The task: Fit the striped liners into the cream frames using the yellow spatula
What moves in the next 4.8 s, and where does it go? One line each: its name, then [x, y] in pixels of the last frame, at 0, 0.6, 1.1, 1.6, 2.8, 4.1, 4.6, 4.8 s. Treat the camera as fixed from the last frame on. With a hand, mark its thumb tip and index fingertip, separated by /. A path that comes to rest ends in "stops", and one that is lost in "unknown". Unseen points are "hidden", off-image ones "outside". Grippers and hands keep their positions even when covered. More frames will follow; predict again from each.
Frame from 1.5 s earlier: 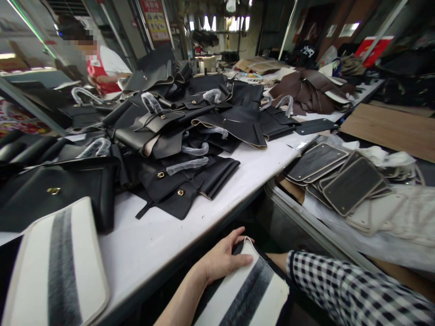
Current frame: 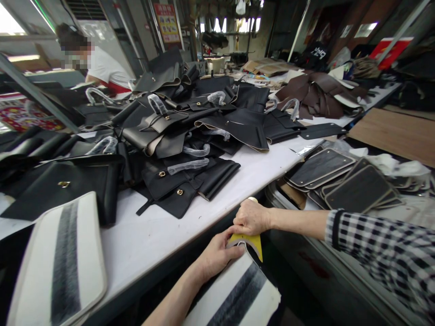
yellow spatula with taped handle: [251, 237] [252, 241] [255, 247] [258, 259] [246, 249] outside outside outside
cream liner with dark stripe: [235, 299] [236, 300] [230, 307] outside outside hidden outside outside
black bag with metal feet: [277, 312] [278, 320] outside outside outside hidden [160, 322] outside
left hand: [246, 250]/[247, 239] [245, 250]/[246, 249] [244, 249]/[239, 255] [236, 244]/[242, 249] [208, 279]/[206, 272] unknown
right hand: [229, 230]/[244, 228] [230, 231]/[243, 231] [231, 233]/[243, 237] [238, 242]/[251, 250] [230, 237]/[235, 237] outside outside outside

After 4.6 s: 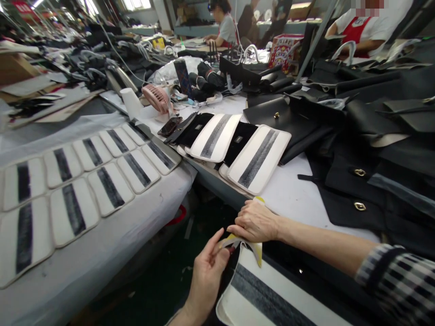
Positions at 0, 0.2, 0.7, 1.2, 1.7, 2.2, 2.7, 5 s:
yellow spatula with taped handle: [253, 237] [252, 238] [255, 242] [258, 245] [268, 261] [283, 262] [279, 260] [212, 324]
cream liner with dark stripe: [282, 306] [284, 307] [287, 307] [288, 312] [290, 320] [293, 317] outside [309, 323]
black bag with metal feet: [302, 273] [303, 274] [305, 276] [308, 282] [323, 303] [327, 305] outside outside
left hand: [226, 244]/[223, 229] [244, 263]/[230, 233] [240, 260]/[239, 248] [242, 258]/[240, 251] [235, 241]/[248, 240] [246, 247]/[253, 237] [253, 244]/[257, 236] outside/[246, 304]
right hand: [228, 229]/[245, 230] [228, 230]/[244, 230] [230, 237]/[246, 233] [232, 239]/[249, 237] [243, 242]/[259, 251] [264, 234]/[277, 255] [261, 234]/[273, 245] [227, 307]/[212, 286]

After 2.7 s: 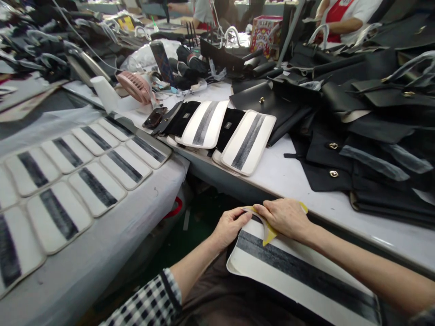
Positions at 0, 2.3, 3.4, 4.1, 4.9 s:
yellow spatula with taped handle: [274, 225] [223, 281] [226, 286] [233, 286] [238, 291]
cream liner with dark stripe: [296, 267] [299, 266] [308, 280] [310, 278] [315, 277]
black bag with metal feet: [289, 301] [286, 295] [295, 313] [301, 311] [312, 314]
left hand: [251, 214]/[254, 208] [246, 284]/[249, 264] [259, 226]/[267, 216] [258, 227]/[266, 222] [259, 227]/[268, 221]
right hand: [257, 205]/[268, 214] [234, 264]/[219, 254] [235, 267]/[211, 270] [235, 264]/[212, 275] [242, 265]/[222, 272]

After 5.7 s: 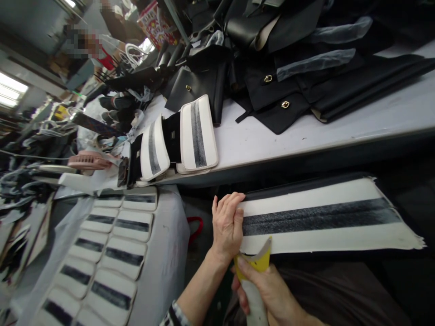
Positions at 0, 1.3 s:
yellow spatula with taped handle: [253, 276] [310, 208]
cream liner with dark stripe: [309, 217] [288, 231]
black bag with metal feet: [319, 257] [288, 269]
left hand: [238, 209]/[245, 199] [239, 252]/[221, 218]
right hand: [239, 257]/[233, 276] [288, 190]/[278, 186]

